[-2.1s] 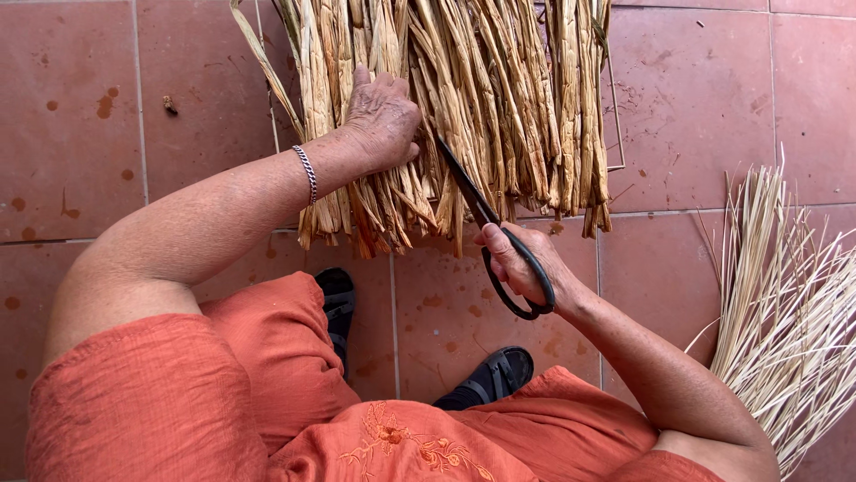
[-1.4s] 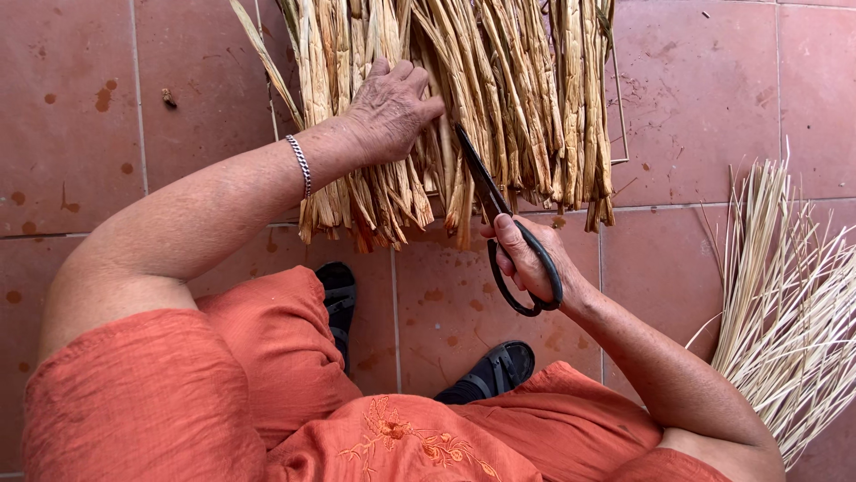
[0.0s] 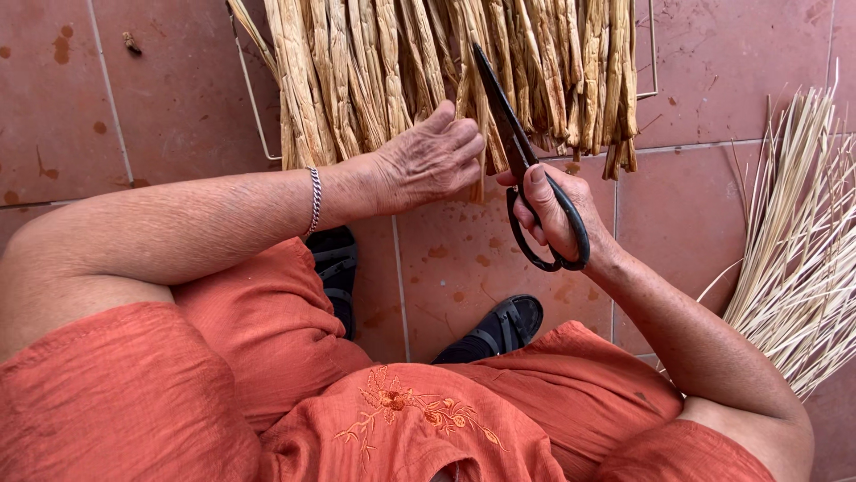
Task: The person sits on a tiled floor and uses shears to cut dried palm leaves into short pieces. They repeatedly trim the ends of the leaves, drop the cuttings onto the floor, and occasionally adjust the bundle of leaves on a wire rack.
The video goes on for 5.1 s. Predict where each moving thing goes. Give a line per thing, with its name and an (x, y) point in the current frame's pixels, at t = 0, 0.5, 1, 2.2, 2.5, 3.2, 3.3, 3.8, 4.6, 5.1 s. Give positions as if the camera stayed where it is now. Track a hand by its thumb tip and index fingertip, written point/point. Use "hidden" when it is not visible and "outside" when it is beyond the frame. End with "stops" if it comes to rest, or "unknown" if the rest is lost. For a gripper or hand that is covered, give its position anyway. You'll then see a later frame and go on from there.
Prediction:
black metal shears: (523, 155) (535, 163) (517, 173) (573, 138) (544, 166) (598, 136) (641, 130) (687, 121) (591, 140) (584, 136)
dried tan leaf stalk: (465, 100) (459, 85) (455, 80) (435, 129) hidden hidden hidden hidden hidden hidden
dried tan leaf stalk: hidden hidden hidden hidden hidden hidden hidden (473, 45) (544, 13) (548, 25)
left hand: (448, 173)/(450, 161) (473, 128)/(467, 120) (474, 118)/(458, 102) (463, 132)/(456, 131) (448, 70)/(488, 60) (474, 60)/(453, 62) (466, 59)/(448, 60) (490, 71)/(475, 73) (553, 34)/(551, 29) (557, 44)/(557, 40)
right hand: (536, 168)/(504, 184) (530, 208)/(523, 156) (506, 209)/(519, 161) (562, 178)/(541, 166) (547, 178)/(523, 197) (601, 162)/(564, 164) (649, 151)/(598, 147) (707, 140)/(635, 132) (579, 167)/(590, 127) (563, 163)/(581, 140)

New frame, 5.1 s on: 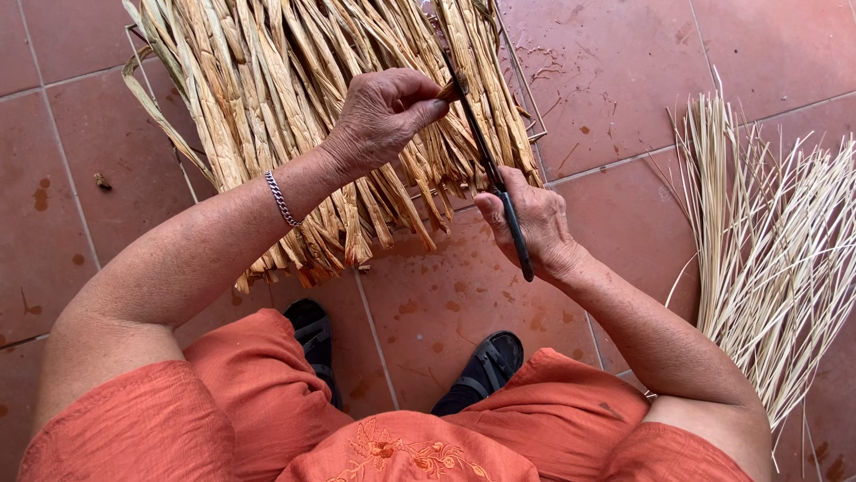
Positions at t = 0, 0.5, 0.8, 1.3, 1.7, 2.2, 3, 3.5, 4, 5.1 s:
black metal shears: (492, 171) (490, 169) (496, 167) (512, 151) (512, 164) (511, 168) (516, 162) (513, 152) (502, 149) (513, 155)
dried tan leaf stalk: (431, 94) (434, 100) (431, 111) hidden hidden hidden hidden hidden hidden hidden
dried tan leaf stalk: hidden hidden hidden hidden hidden hidden (443, 107) (445, 62) (450, 76) hidden
left hand: (443, 107)/(443, 103) (442, 113)/(444, 109) (447, 125)/(444, 119) (413, 119)/(436, 101) (382, 115)/(392, 117) (415, 91)/(397, 86) (443, 104)/(446, 108) (442, 70)/(443, 66) (446, 77)/(442, 85) (433, 105)/(425, 105)
right hand: (478, 199)/(494, 174) (477, 201)/(494, 168) (486, 193)/(492, 182) (516, 164)/(496, 182) (520, 155)/(495, 194) (514, 165)/(497, 199) (525, 164)/(500, 191) (509, 175)/(501, 161) (497, 169)/(495, 166) (508, 167)/(497, 182)

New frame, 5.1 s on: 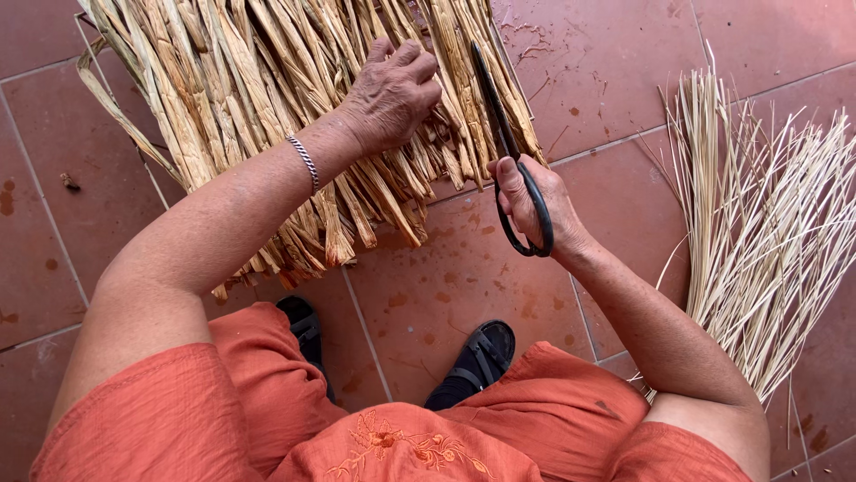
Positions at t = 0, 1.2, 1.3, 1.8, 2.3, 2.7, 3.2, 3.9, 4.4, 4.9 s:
black metal shears: (508, 150) (509, 143) (506, 144) (509, 151) (516, 137) (497, 142) (494, 147) (500, 142) (495, 140) (492, 141)
left hand: (426, 98)/(418, 99) (426, 108)/(422, 117) (423, 116)/(421, 123) (412, 128)/(415, 132) (445, 80)/(434, 83) (436, 73)/(433, 81) (447, 84)/(441, 87) (443, 73)/(438, 79) (441, 63)/(441, 67) (454, 89)/(443, 90)
right hand: (503, 163)/(493, 178) (503, 160)/(494, 177) (508, 154)/(492, 179) (512, 145)/(495, 182) (509, 154)/(502, 156) (493, 162)/(492, 158) (494, 165)/(487, 170) (510, 158)/(485, 156) (507, 158)/(478, 164) (501, 162)/(477, 169)

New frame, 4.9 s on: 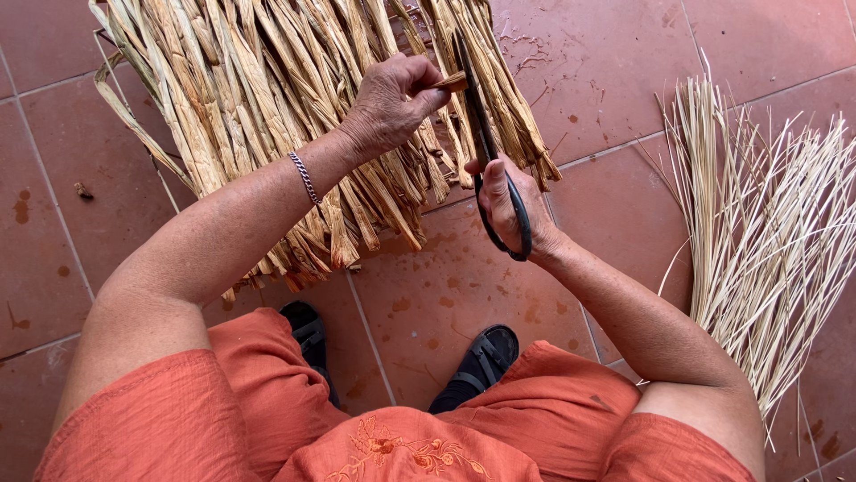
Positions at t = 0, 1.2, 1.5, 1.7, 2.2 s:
black metal shears: (486, 145) (484, 147) (477, 144) (525, 114) (622, 85)
dried tan leaf stalk: (445, 83) (435, 68) (434, 69) (429, 78) (450, 156)
left hand: (448, 94)/(437, 95) (440, 78)/(440, 74) (439, 77)/(440, 80) (438, 85)/(437, 90) (447, 163)/(449, 157)
right hand: (495, 164)/(472, 173) (499, 162)/(466, 164) (498, 163)/(466, 178) (553, 125)/(500, 150) (602, 93)/(592, 107)

